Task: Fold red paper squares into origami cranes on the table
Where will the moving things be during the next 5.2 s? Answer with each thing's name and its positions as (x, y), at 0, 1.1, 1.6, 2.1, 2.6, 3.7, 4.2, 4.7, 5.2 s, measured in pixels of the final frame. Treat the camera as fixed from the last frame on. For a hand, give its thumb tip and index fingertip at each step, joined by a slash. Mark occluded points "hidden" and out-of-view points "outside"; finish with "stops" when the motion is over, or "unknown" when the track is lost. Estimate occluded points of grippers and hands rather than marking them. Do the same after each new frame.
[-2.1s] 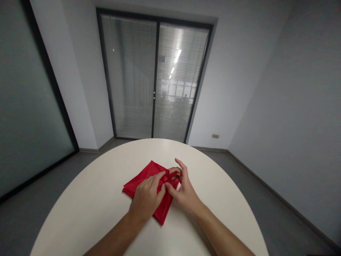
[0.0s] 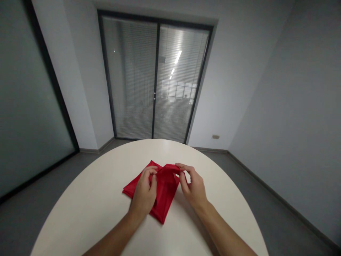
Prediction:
red paper square: (167, 178) (164, 180) (153, 191) (151, 193) (152, 196) (115, 164) (107, 166) stops
stack of red paper squares: (140, 186) (140, 186) (140, 186) (146, 202) (148, 203) (118, 168) (91, 167) stops
left hand: (155, 175)/(157, 173) (144, 167)/(144, 164) (138, 174)/(140, 169) (152, 195)/(152, 182) (157, 198)/(154, 182) (134, 172)/(130, 164) (156, 175)/(154, 166) unknown
right hand: (182, 174)/(179, 170) (186, 166)/(182, 164) (171, 179)/(169, 172) (157, 182)/(154, 174) (147, 178)/(146, 173) (179, 171)/(177, 168) (163, 179)/(167, 168) unknown

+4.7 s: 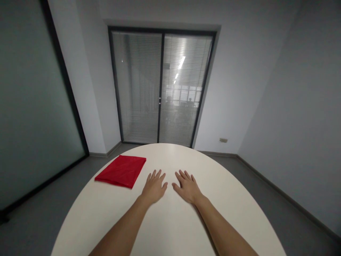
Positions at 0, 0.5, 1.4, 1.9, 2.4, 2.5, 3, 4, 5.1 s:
red paper square: (122, 171) (122, 171) (124, 167) (138, 162) (155, 161) (164, 173) (175, 190) (181, 198) (177, 189)

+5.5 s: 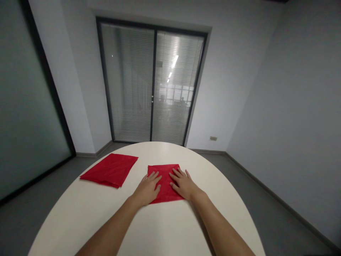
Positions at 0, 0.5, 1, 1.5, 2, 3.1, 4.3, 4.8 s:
red paper square: (165, 183) (164, 177) (164, 176) (164, 172) (163, 173) (165, 178) (169, 175) (167, 176)
left hand: (159, 186)/(162, 177) (160, 197)/(162, 180) (156, 187)/(158, 181) (153, 180)/(153, 174) (149, 174)/(145, 163) (162, 188)/(164, 180) (163, 189)/(167, 180) (160, 182)/(162, 171)
right hand: (170, 185)/(168, 174) (167, 193)/(167, 176) (178, 188)/(175, 179) (180, 174)/(178, 179) (179, 173)/(178, 167) (164, 180)/(166, 172) (174, 174)/(179, 165) (171, 176)/(171, 168)

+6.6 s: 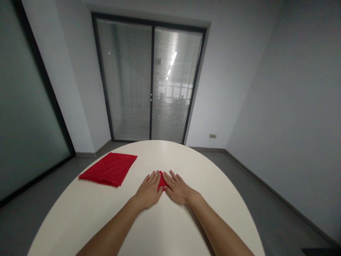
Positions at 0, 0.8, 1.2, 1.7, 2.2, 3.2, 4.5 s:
red paper square: (162, 181) (161, 185) (164, 182) (160, 182) (163, 180) (161, 177) (165, 173)
left hand: (162, 187)/(162, 174) (161, 187)/(160, 175) (161, 187)/(163, 176) (159, 187)/(160, 173) (160, 187)/(160, 175) (160, 185)/(160, 178) (159, 188)/(167, 180)
right hand: (164, 187)/(162, 174) (163, 185)/(163, 174) (165, 182)/(167, 171) (164, 184)/(162, 174) (165, 184)/(166, 172) (167, 182)/(161, 178) (175, 168)/(175, 165)

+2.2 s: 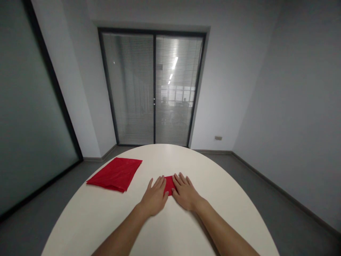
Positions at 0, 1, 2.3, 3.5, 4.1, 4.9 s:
red paper square: (169, 184) (167, 181) (172, 177) (168, 181) (168, 180) (172, 179)
left hand: (167, 192)/(167, 180) (167, 190)/(166, 182) (166, 193)/(174, 184) (170, 192)/(172, 190) (169, 190)/(171, 191) (166, 183)/(168, 182)
right hand: (172, 189)/(173, 177) (173, 186)/(168, 183) (181, 172)/(181, 169) (179, 199)/(176, 186) (182, 186)/(179, 186) (181, 181)/(180, 179)

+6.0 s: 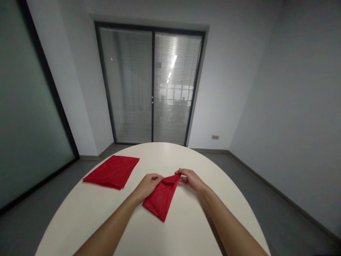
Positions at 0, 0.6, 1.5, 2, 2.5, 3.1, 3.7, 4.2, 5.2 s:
red paper square: (163, 196) (165, 199) (171, 195) (169, 195) (170, 192) (165, 178) (166, 179) stops
left hand: (162, 178)/(166, 181) (164, 182)/(164, 181) (168, 189)/(170, 182) (168, 194)/(170, 182) (164, 192)/(169, 183) (157, 189)/(164, 181) (162, 187)/(164, 187) (162, 185)/(162, 187) (161, 171)/(160, 170)
right hand: (177, 171)/(176, 173) (175, 176)/(176, 174) (176, 175)/(175, 175) (166, 183)/(166, 175) (173, 183)/(168, 175) (167, 198)/(164, 183) (172, 190)/(169, 184) (173, 185)/(171, 188) (177, 169)/(178, 170)

